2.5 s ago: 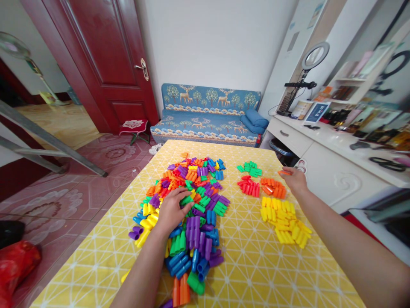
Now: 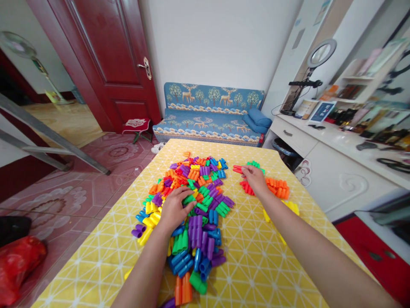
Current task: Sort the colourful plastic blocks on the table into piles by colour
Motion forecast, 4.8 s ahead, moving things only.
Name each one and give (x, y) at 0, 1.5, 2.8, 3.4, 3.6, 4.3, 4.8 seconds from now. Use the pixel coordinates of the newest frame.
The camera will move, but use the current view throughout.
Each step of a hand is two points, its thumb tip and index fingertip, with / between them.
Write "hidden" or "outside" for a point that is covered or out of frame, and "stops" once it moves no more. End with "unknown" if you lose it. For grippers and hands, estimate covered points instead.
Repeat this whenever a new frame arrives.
red plastic block: (238, 169) (246, 178) stops
orange plastic block: hidden (201, 189) (276, 174) hidden hidden hidden hidden
orange plastic block: hidden hidden hidden hidden hidden (197, 178) (271, 161)
right hand: (241, 169)/(239, 169) (203, 190)/(197, 184) (272, 173)/(275, 174) (251, 166)/(249, 167) (217, 177)/(209, 169) (201, 181)/(197, 177) (273, 161)/(272, 158)

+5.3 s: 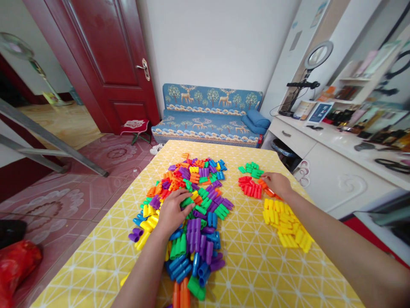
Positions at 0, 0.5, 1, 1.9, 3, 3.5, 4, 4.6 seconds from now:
orange plastic block: hidden hidden hidden (195, 186) (281, 177) (281, 182) hidden hidden
left hand: (194, 204)/(193, 196) (193, 203)/(193, 196) (194, 204)/(194, 196) (194, 203)/(194, 196) (194, 203)/(194, 196) (194, 203)/(193, 196) (193, 203)/(193, 195) (203, 198)/(207, 194)
right hand: (265, 178)/(263, 177) (262, 182)/(256, 181) (263, 184)/(258, 183) (202, 184)/(189, 178) (280, 176)/(277, 176) (280, 181)/(275, 180) (221, 195)/(217, 193) (230, 197)/(226, 196)

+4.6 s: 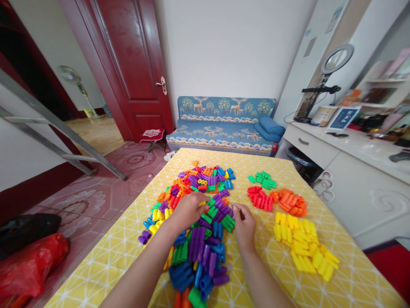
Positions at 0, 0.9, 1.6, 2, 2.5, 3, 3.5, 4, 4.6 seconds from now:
red plastic block: hidden hidden hidden (194, 193) (216, 209) (221, 212) (222, 211) (261, 198) (267, 191)
red plastic block: hidden hidden hidden hidden hidden hidden (203, 187) (211, 202) (210, 204)
left hand: (208, 207)/(213, 203) (216, 209)/(223, 200) (188, 193)/(196, 190) (195, 197)/(200, 196) (212, 210)/(219, 203) (207, 190)/(210, 190) (203, 190)/(206, 189) (212, 203)/(214, 198) (211, 205)/(214, 199)
right hand: (236, 207)/(232, 206) (228, 208)/(227, 203) (228, 208)/(224, 207) (229, 207)/(224, 207) (218, 214)/(218, 202) (220, 213)/(219, 208) (222, 212)/(224, 206) (258, 200)/(258, 193) (270, 193)/(268, 184)

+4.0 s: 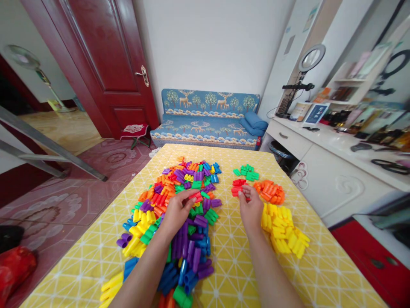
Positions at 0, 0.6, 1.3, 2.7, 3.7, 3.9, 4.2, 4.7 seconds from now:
red plastic block: (244, 190) (250, 183) (246, 182) hidden hidden hidden hidden hidden
red plastic block: (195, 198) (194, 200) (194, 200) hidden (235, 185) stops
red plastic block: (160, 199) (160, 199) (160, 199) (160, 199) (160, 199) (161, 200) (162, 201) (197, 209)
left hand: (197, 199)/(199, 194) (195, 201)/(199, 195) (192, 200)/(198, 194) (193, 202)/(198, 202) (188, 199)/(193, 198) (175, 198)/(179, 193) (158, 204)/(163, 194) (193, 208)/(194, 208)
right hand: (241, 192)/(242, 186) (253, 185)/(251, 177) (250, 181)/(246, 179) unknown

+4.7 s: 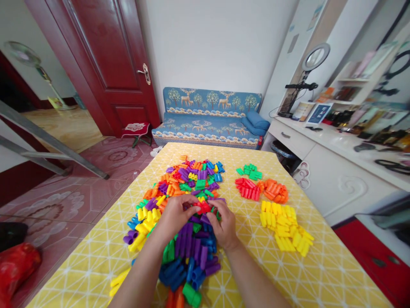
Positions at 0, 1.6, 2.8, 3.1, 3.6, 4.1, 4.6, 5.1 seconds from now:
red plastic block: (203, 207) (247, 195) stops
orange plastic block: hidden hidden hidden hidden (171, 205) (179, 200) (202, 206) (204, 206)
orange plastic block: hidden hidden hidden hidden (169, 206) (173, 205) (191, 201) (191, 211)
left hand: (199, 206)/(200, 205) (185, 197)/(186, 196) (167, 210)/(176, 198) (168, 209)/(178, 194) (173, 209)/(177, 195) (182, 193)/(183, 186) (195, 200)/(192, 192) (203, 209)/(204, 202)
right hand: (209, 211)/(208, 202) (243, 199)/(250, 191) (236, 200)/(232, 197) (235, 201)/(232, 198) (235, 201)/(231, 198) (225, 200)/(221, 200) (198, 209)/(198, 202) (200, 205)/(200, 204)

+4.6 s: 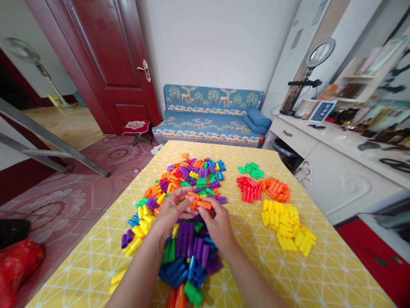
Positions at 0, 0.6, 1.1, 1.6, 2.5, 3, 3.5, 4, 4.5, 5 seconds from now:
orange plastic block: (204, 204) (206, 205) (245, 193) (295, 199) (282, 195) (279, 195) (285, 198) (282, 198) stops
orange plastic block: (192, 199) (193, 209) (186, 203) (186, 202) (188, 199) (186, 199) (185, 198) (184, 198) (195, 202) (208, 209)
left hand: (197, 198)/(193, 191) (205, 208)/(206, 201) (199, 200)/(198, 199) (193, 194)/(193, 195) (197, 202)/(197, 191) (197, 203)/(196, 190) (195, 202)/(194, 191) (195, 201)/(193, 191) (201, 211)/(198, 196) (208, 216)/(206, 192)
right hand: (200, 208)/(200, 201) (202, 204)/(201, 203) (244, 194)/(248, 190) (294, 198)/(295, 197) (278, 197)/(289, 197) (277, 199)/(285, 196) (290, 195)/(292, 197) (287, 196)/(290, 196) (212, 213)/(210, 197) (210, 217)/(206, 202)

